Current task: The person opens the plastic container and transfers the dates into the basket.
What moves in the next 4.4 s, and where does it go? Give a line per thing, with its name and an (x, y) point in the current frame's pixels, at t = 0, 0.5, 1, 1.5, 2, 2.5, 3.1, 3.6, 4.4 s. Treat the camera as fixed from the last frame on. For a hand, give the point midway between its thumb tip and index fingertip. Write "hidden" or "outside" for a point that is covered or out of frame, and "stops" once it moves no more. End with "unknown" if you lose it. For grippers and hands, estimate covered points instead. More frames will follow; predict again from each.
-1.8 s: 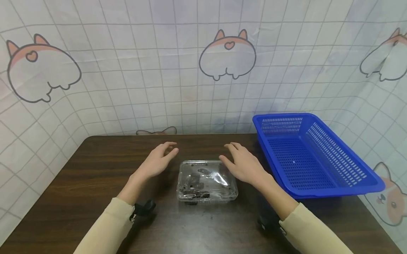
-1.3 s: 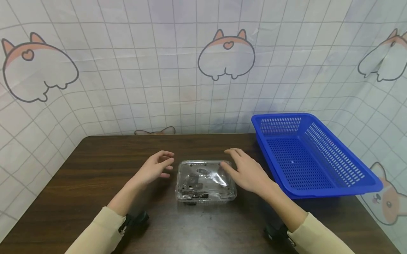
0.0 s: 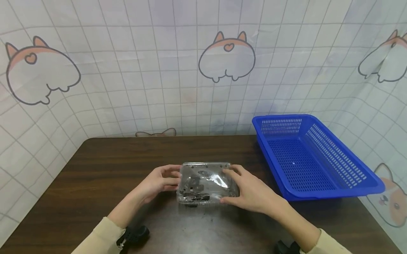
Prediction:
right hand: (220, 182) (220, 182) (220, 181) (220, 182) (220, 184) (222, 183) (223, 182) (230, 170) (235, 155)

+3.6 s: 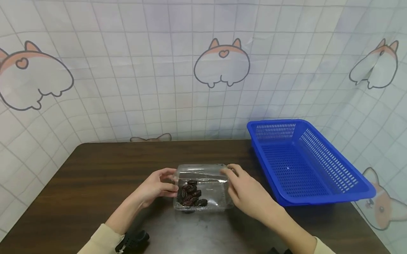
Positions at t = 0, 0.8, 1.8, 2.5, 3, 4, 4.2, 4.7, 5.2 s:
right hand: (224, 174) (229, 159) (226, 148) (224, 148) (223, 151) (216, 154) (211, 155) (200, 168) (194, 179)

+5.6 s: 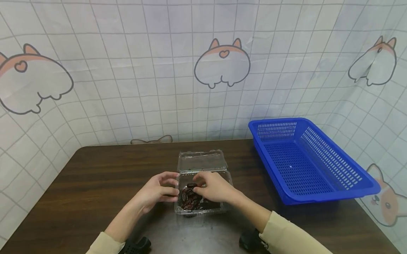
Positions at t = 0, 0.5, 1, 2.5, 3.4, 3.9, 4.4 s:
dark red date: hidden hidden hidden (190, 183) (198, 179) (205, 175) (210, 174)
right hand: (194, 182) (190, 184) (187, 186) (188, 182) (197, 176) (203, 173) (208, 171)

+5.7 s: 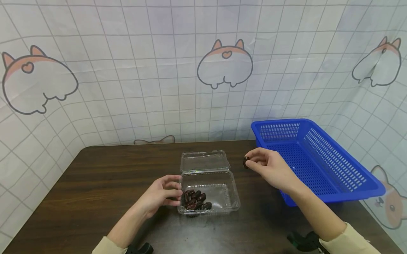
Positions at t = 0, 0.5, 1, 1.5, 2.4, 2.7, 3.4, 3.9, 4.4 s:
dark red date: (246, 162) (261, 161) (271, 162) (278, 165) (291, 167) (294, 167) (312, 175) (328, 182) (328, 182)
right hand: (244, 160) (257, 158) (267, 159) (274, 160) (285, 163) (288, 164) (280, 162) (254, 162) (233, 170)

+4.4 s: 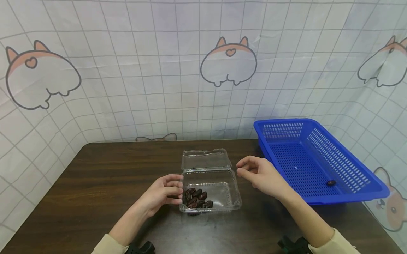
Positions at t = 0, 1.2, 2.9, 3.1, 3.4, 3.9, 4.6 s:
right hand: (235, 169) (206, 184) (203, 194) (203, 194) (202, 194) (202, 192) (205, 185)

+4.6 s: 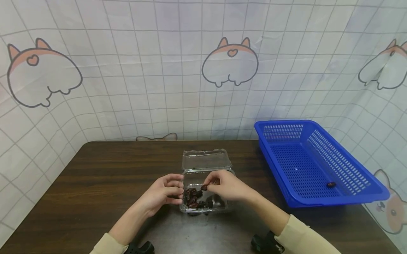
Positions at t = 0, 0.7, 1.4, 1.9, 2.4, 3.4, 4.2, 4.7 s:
dark red date: (204, 188) (210, 184) (217, 178) (230, 167) (243, 163) (265, 161) (287, 161) (298, 166)
right hand: (206, 185) (210, 181) (216, 178) (229, 167) (241, 162) (262, 159) (283, 159) (293, 163)

